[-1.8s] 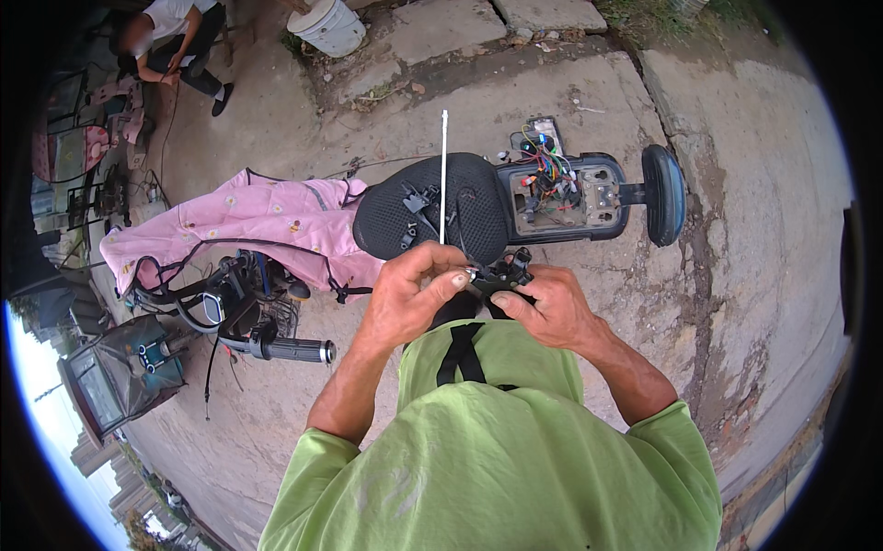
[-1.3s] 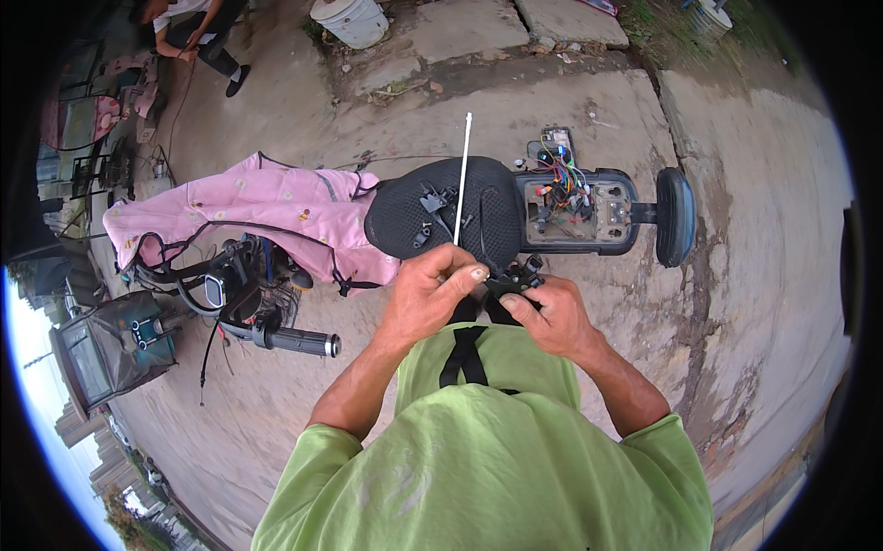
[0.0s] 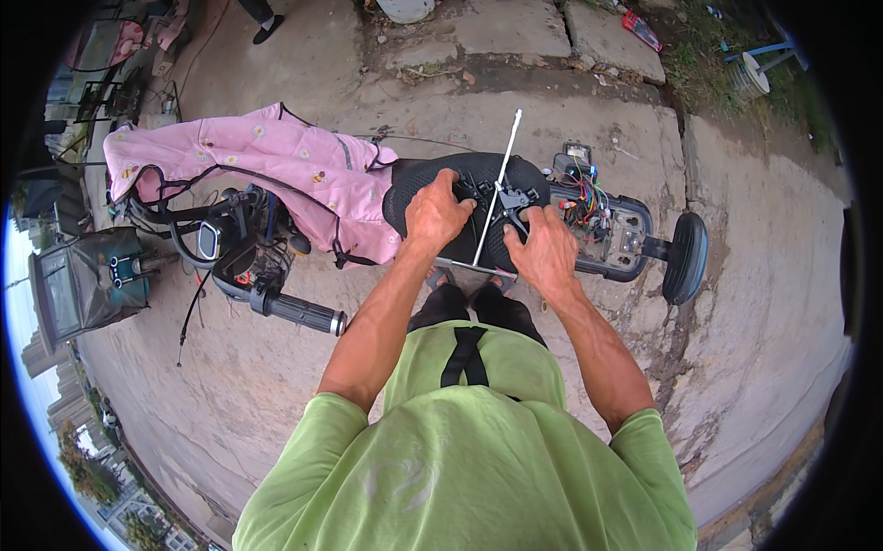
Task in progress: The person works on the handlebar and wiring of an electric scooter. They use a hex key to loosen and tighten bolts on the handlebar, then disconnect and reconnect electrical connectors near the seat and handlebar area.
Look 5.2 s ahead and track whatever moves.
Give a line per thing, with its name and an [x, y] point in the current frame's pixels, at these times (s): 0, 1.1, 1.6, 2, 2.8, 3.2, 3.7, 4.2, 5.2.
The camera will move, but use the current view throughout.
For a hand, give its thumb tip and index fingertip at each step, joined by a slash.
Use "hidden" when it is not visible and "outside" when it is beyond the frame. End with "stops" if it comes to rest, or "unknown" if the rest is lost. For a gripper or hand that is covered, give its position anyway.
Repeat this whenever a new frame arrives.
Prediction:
black brake lever with thin wire: [469, 186] [445, 187] [429, 186] stops
small black clamp piece: hidden hidden hidden hidden [424, 229] [422, 241] [473, 295] [466, 336] [565, 339]
left hand: [471, 206]/[450, 180] [447, 199]/[427, 180] [431, 195]/[411, 177] [424, 203]/[407, 188] [431, 235]/[417, 231] [432, 244]/[417, 243] [476, 311]/[473, 295] [455, 365]/[450, 351] [506, 283]/[494, 273]
right hand: [512, 230]/[529, 222] [569, 227]/[556, 224] [567, 235]/[549, 219] [555, 233]/[549, 226] [522, 252]/[521, 248] [530, 270]/[529, 268] [483, 294]/[489, 294] [468, 342]/[474, 348] [564, 345]/[566, 350]

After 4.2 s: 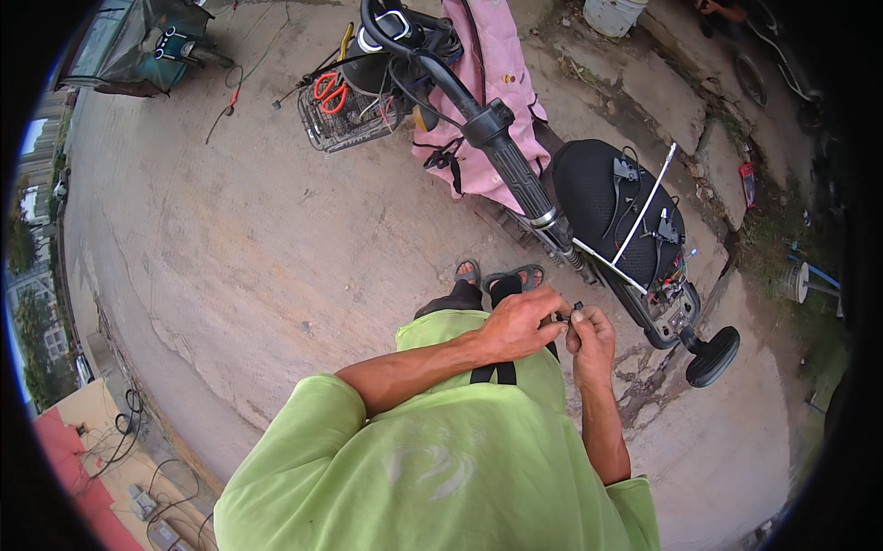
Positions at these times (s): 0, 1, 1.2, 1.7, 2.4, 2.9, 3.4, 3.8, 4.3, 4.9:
black brake lever with cable and silver adjuster: [666, 231] [666, 231] [666, 231] [663, 225] [662, 198] [670, 216] [664, 322] [650, 372] [642, 362] [642, 368]
small black clamp piece: [577, 307] [627, 358] [632, 367] [631, 375] [627, 376] [640, 386] [651, 384] [640, 382] [642, 371] [639, 384]
left hand: [560, 327]/[564, 311] [632, 285]/[622, 271] [654, 268]/[640, 246] [649, 253]/[642, 229] [644, 234]/[639, 194] [651, 249]/[647, 209] [637, 361]/[640, 293] [606, 402]/[633, 348] [615, 367]/[626, 348] [615, 369]/[621, 351]
right hand: [576, 313]/[575, 321] [625, 363]/[621, 369] [630, 372]/[626, 378] [628, 380]/[623, 385] [624, 381]/[620, 387] [640, 390]/[634, 392] [658, 384]/[649, 381] [648, 366]/[643, 362] [644, 367]/[643, 363] [631, 389]/[646, 380]

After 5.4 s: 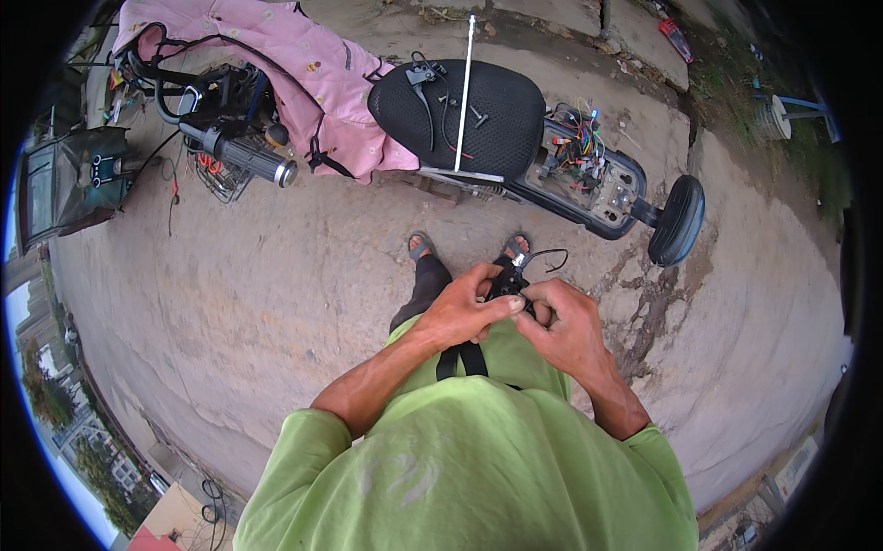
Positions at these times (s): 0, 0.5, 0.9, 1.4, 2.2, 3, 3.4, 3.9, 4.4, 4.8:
black brake lever with cable and silver adjuster: [509, 282] [487, 275] [439, 274] [376, 278] [331, 277] [303, 285] [299, 278] [315, 269] [310, 272] [304, 289]
small metal bolt: hidden [552, 300] [509, 297] [442, 294] [337, 288] [314, 302] [314, 297] [325, 275] [324, 282] [330, 299]
left hand: [519, 303]/[506, 281] [484, 286]/[486, 278] [428, 270]/[443, 275] [361, 277]/[384, 277] [316, 280]/[339, 276] [303, 314]/[298, 252] [287, 305]/[314, 258] [309, 290]/[320, 259] [303, 292]/[312, 257] [279, 286]/[311, 271]
right hand: [520, 314]/[529, 296] [548, 305]/[539, 273] [510, 287]/[502, 271] [416, 274]/[421, 288] [339, 295]/[343, 282] [321, 314]/[318, 298] [317, 308]/[319, 293] [325, 275]/[335, 271] [323, 288]/[327, 275] [334, 308]/[329, 293]

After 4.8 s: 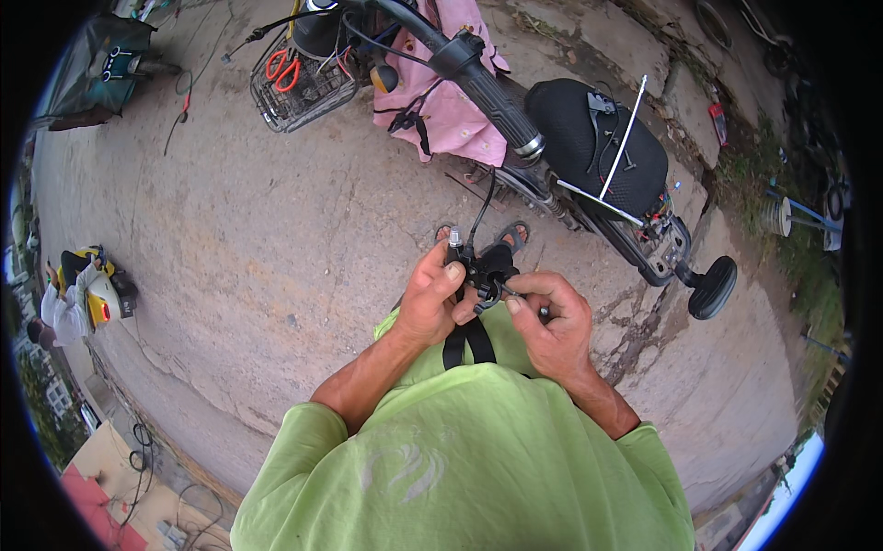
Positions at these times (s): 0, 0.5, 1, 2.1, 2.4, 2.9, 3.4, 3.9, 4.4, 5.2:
black brake lever with cable and silver adjuster: [475, 273] [489, 275] [491, 276] [488, 270] [491, 271] [500, 268] [506, 266] [506, 262] [506, 263] [515, 261]
small metal bolt: [510, 292] [531, 291] [527, 283] hidden hidden hidden hidden hidden hidden hidden
left hand: [452, 263]/[475, 253] [460, 258]/[479, 255] [471, 270]/[475, 255] [481, 266]/[480, 261] [479, 265]/[478, 261] [484, 258]/[492, 249] [489, 252]/[496, 258] [492, 243]/[501, 254] [497, 251]/[499, 245] [500, 249]/[512, 253]
right hand: [510, 303]/[514, 286] [527, 302]/[533, 285] [529, 290]/[529, 278] [538, 268]/[533, 295] [536, 272]/[537, 290] [543, 275]/[540, 286] [535, 279]/[541, 286] [534, 283]/[549, 263] [533, 269]/[519, 299] [534, 279]/[536, 258]

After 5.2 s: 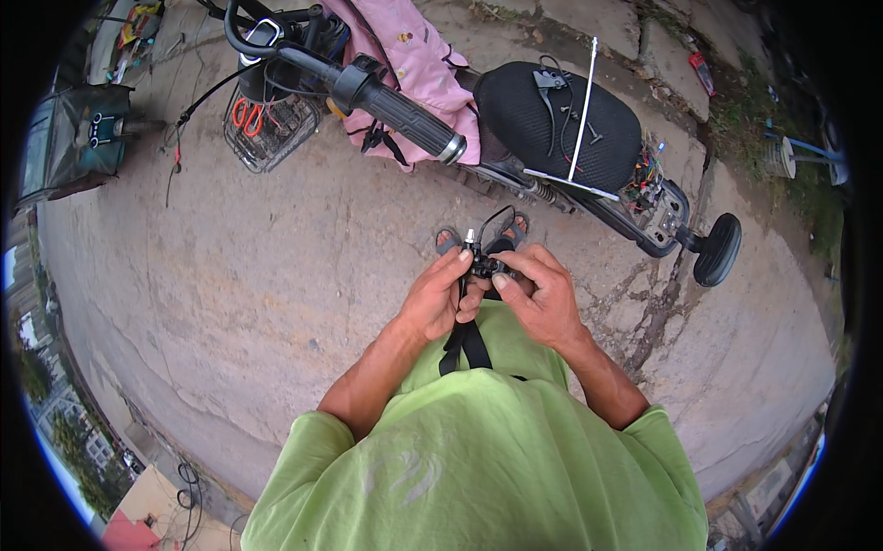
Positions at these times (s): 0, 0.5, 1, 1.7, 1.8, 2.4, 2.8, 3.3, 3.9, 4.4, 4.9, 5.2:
black brake lever with cable and silver adjuster: [480, 264] [479, 265] [479, 267] [486, 268] [485, 269] [482, 268] [481, 267] [477, 265] [476, 263] [487, 258] [530, 257] [566, 254]
small metal bolt: hidden hidden hidden [543, 265] [537, 264] [508, 272] [506, 272] [505, 270] [507, 271] hidden hidden hidden
left hand: [465, 254]/[479, 256] [470, 270]/[478, 242] [477, 284]/[484, 256] [483, 280]/[490, 259] [485, 281]/[492, 260] [494, 285]/[499, 261] [494, 287]/[497, 261] [493, 284]/[494, 256] [488, 283]/[491, 255] [493, 276]/[499, 250] [533, 276]/[543, 252] [566, 276]/[575, 252]
right hand: [499, 280]/[500, 258] [494, 282]/[494, 257] [491, 288]/[494, 261] [536, 273]/[534, 253] [531, 271]/[532, 253] [521, 281]/[516, 263] [516, 282]/[516, 267] [511, 273]/[522, 281] [509, 277]/[520, 272] [519, 265]/[528, 270] [556, 272]/[565, 276] [590, 273]/[596, 276]

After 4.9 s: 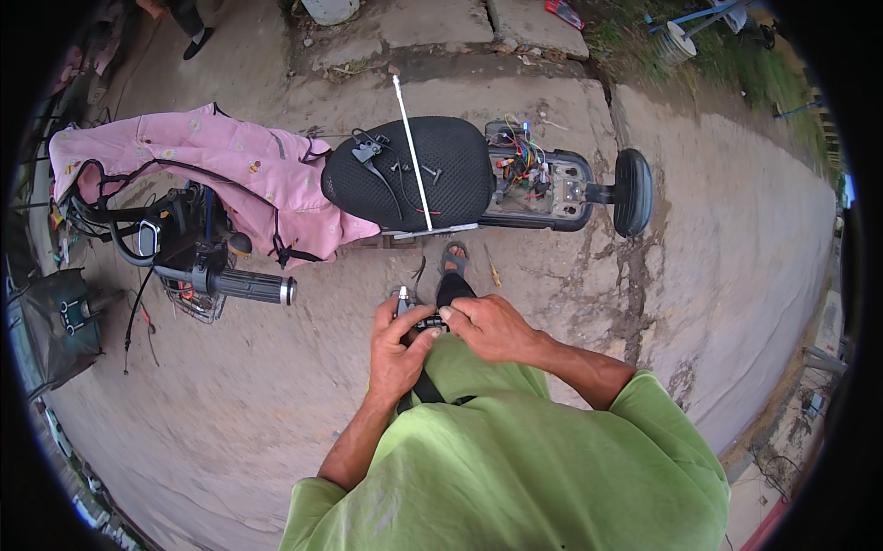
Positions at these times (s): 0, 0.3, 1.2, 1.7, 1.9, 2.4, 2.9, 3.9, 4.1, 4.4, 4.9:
black brake lever with cable and silver adjuster: [419, 320] [451, 301] [498, 273] [508, 266] [510, 266] [512, 265] [513, 261] [526, 214] [507, 197] [498, 192] [538, 199]
left hand: [433, 333]/[429, 309] [463, 318]/[460, 294] [498, 282]/[504, 263] [502, 270]/[512, 253] [503, 269]/[513, 253] [504, 269]/[514, 253] [509, 263]/[518, 249] [501, 252]/[506, 226] [484, 275]/[487, 252] [459, 296]/[459, 279] [374, 332]/[375, 321]
right hand: [446, 322]/[461, 319] [478, 308]/[491, 304] [526, 283]/[530, 287] [539, 273]/[544, 280] [540, 272]/[546, 275] [542, 270]/[548, 277] [548, 265]/[551, 274] [538, 206]/[536, 211] [514, 187]/[516, 192] [503, 182]/[509, 192] [536, 185]/[537, 185]

